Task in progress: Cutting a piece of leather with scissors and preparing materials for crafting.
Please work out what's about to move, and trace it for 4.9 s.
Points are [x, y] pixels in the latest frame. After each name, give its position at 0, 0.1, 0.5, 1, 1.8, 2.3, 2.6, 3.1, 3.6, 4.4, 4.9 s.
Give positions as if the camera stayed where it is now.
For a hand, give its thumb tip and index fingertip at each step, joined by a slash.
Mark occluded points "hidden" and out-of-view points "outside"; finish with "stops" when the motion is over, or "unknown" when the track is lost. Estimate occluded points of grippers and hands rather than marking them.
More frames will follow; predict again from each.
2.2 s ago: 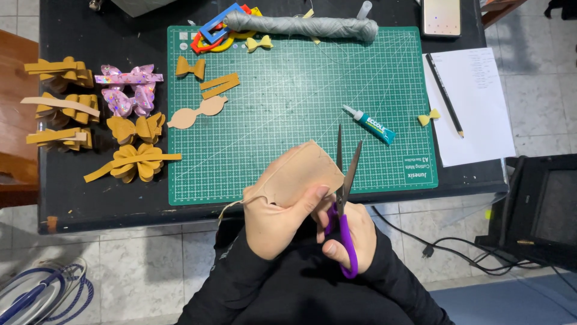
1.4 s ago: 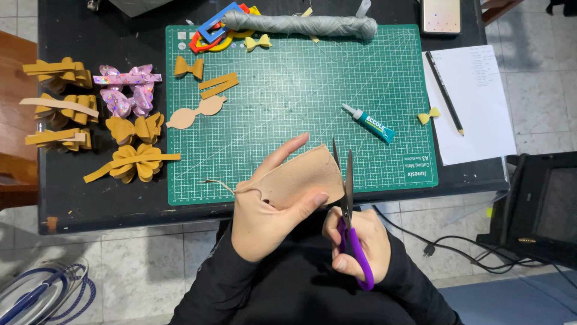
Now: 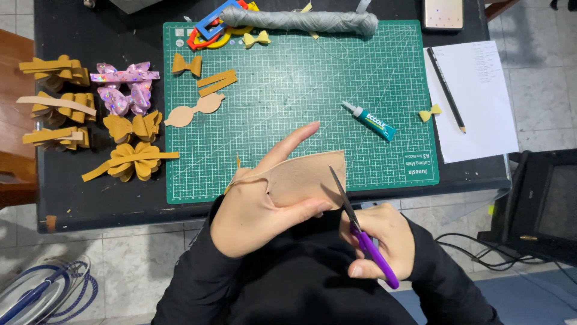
beige leather piece: [305, 180] [306, 181] [307, 183] [310, 185] [311, 179] [316, 176] [317, 179] [316, 176] stops
purple-handled scissors: [356, 227] [356, 228] [360, 224] [363, 222] [360, 216] [346, 204] [343, 204] [346, 206] [340, 206] [348, 213] [350, 212]
left hand: [326, 205]/[315, 127] [326, 206]/[317, 129] [327, 208]/[317, 126] [325, 211]/[317, 122] [328, 198]/[317, 136] [326, 184]/[320, 200] [329, 183]/[315, 207] [328, 183]/[319, 203] [334, 181]/[321, 201] [332, 186]/[323, 184] [338, 189]/[334, 199]
right hand: [349, 272]/[355, 247] [354, 272]/[354, 245] [361, 272]/[364, 239] [368, 273]/[376, 237] [368, 268]/[371, 233] [340, 255]/[320, 224] [330, 251]/[316, 224] [330, 248]/[322, 232] [323, 250]/[315, 225] [336, 255]/[333, 239] [342, 256]/[323, 225]

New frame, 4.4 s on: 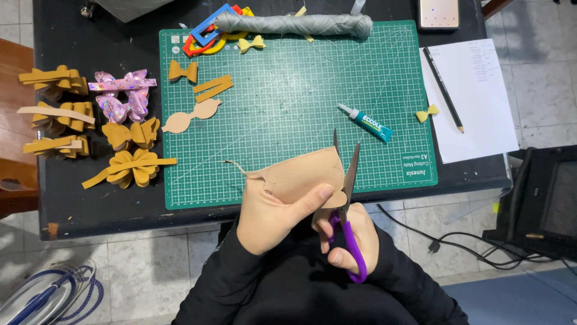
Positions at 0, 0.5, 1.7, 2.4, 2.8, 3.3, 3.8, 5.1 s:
beige leather piece: [305, 177] [306, 176] [311, 181] [311, 181] [323, 178] [329, 183] [322, 184] [313, 179]
purple-handled scissors: [343, 214] [346, 213] [363, 214] [357, 208] [344, 204] [343, 212] [344, 207] [349, 207]
left hand: [328, 188]/[320, 186] [331, 190]/[328, 200] [327, 202]/[323, 207] [329, 190]/[325, 190] [332, 180]/[326, 193] [335, 183]/[331, 192] [327, 180]/[325, 181] [327, 178]/[323, 177]
right hand: [331, 256]/[330, 241] [338, 257]/[321, 226] [364, 260]/[379, 231] [361, 256]/[358, 231] [333, 247]/[315, 219] [327, 240]/[312, 236] [323, 240]/[322, 232] [334, 247]/[336, 236]

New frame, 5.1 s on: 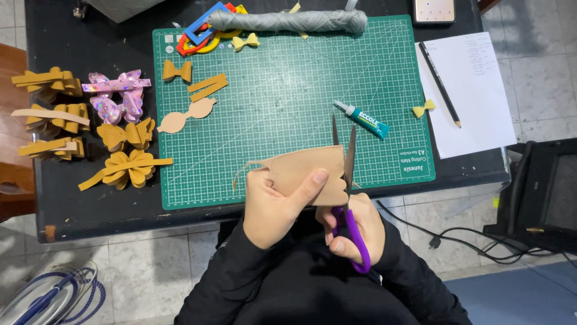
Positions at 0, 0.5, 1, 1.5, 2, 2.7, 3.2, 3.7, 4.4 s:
beige leather piece: [309, 175] [310, 177] [311, 183] [312, 186] [313, 188] [329, 191] [346, 198] [341, 197] [331, 197]
purple-handled scissors: [346, 203] [350, 201] [358, 208] [367, 209] [373, 208] [352, 212] [352, 207] stops
left hand: [323, 174]/[319, 174] [326, 176]/[288, 206] [325, 184]/[278, 209] [324, 187]/[318, 196] [324, 190]/[308, 205] [331, 176]/[336, 181] [335, 184]/[332, 196] [330, 182]/[330, 196] [336, 181]/[332, 191]
right hand: [330, 244]/[333, 232] [340, 245]/[336, 231] [356, 256]/[360, 234] [365, 258]/[382, 229] [375, 257]/[398, 226] [337, 256]/[314, 227] [331, 244]/[316, 228] [328, 244]/[319, 237] [335, 245]/[321, 234]

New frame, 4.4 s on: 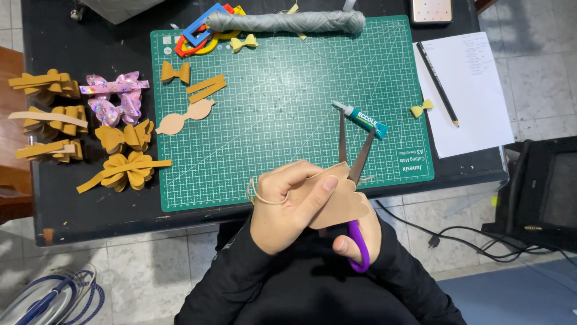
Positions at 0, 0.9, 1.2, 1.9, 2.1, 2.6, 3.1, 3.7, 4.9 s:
beige leather piece: [328, 196] [322, 189] [332, 183] [325, 184] [323, 176] [314, 176] [308, 172] [303, 167] [300, 168]
purple-handled scissors: [353, 208] [361, 201] [360, 193] [352, 194] [350, 196] [350, 195] [349, 198] [350, 202] [357, 218]
left hand: [333, 180]/[329, 190] [313, 181]/[317, 175] [352, 213]/[333, 194] [338, 209]/[339, 162] [338, 177]/[334, 175] [332, 177]/[335, 179] [326, 175]/[327, 171] [333, 176]/[329, 175] [329, 183]/[320, 183]
right hand: [333, 244]/[318, 233] [339, 235]/[344, 231] [327, 221]/[337, 221] [323, 223]/[326, 214] [324, 232]/[326, 219] [332, 236]/[324, 218] [333, 238]/[340, 231] [332, 242]/[341, 228] [351, 263]/[360, 241]

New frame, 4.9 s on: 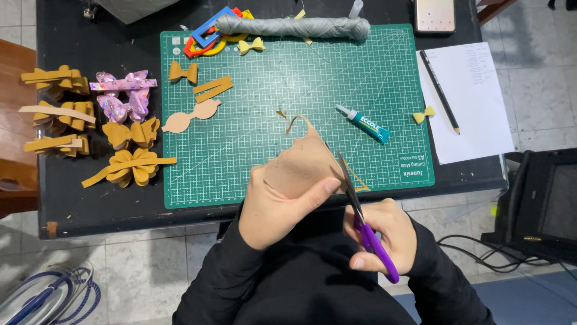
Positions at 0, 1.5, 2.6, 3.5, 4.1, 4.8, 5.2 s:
beige leather piece: [305, 169] [309, 173] [313, 177] [317, 183] [321, 191] [315, 179] [302, 168]
purple-handled scissors: [360, 219] [356, 215] [353, 210] [352, 207] [354, 204] [356, 207] [336, 200]
left hand: [333, 185]/[324, 184] [333, 184]/[318, 198] [336, 182]/[305, 203] [339, 184]/[317, 200] [341, 189]/[324, 210] [334, 191]/[303, 206] [321, 178]/[317, 201]
right hand: [353, 263]/[362, 243] [342, 255]/[356, 236] [335, 249]/[352, 235] [335, 245]/[348, 233] [340, 247]/[337, 238] [341, 247]/[348, 235] [315, 236]/[324, 227]

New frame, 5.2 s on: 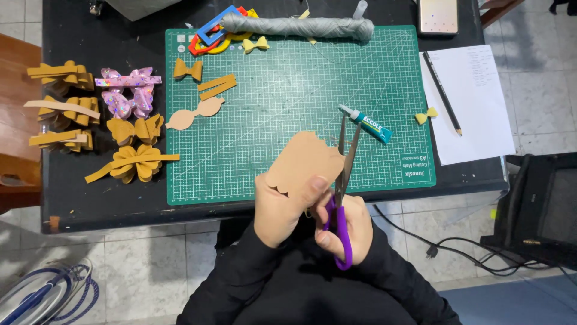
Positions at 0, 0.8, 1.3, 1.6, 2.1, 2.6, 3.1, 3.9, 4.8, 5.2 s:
beige leather piece: [305, 167] [308, 168] [311, 162] [312, 163] [312, 163] [319, 164] [325, 160] [330, 157] [319, 165] [317, 166]
purple-handled scissors: [339, 200] [350, 202] [355, 204] [355, 201] [359, 207] [365, 205] [374, 198] [378, 196] [344, 192] [345, 194]
left hand: [325, 177]/[320, 200] [330, 180]/[320, 187] [339, 180]/[329, 176] [342, 179]/[338, 194] [337, 184]/[324, 182] [341, 187]/[324, 204] [342, 189]/[327, 204] [341, 186]/[333, 196] [332, 168]/[330, 175] [328, 164]/[330, 170]
right hand: [318, 235]/[327, 227] [335, 241]/[338, 229] [339, 245]/[343, 233] [343, 246]/[337, 225] [348, 252]/[353, 231] [363, 256]/[353, 226] [377, 251]/[388, 219] [384, 251]/[399, 219] [334, 244]/[314, 209] [331, 242]/[318, 218]

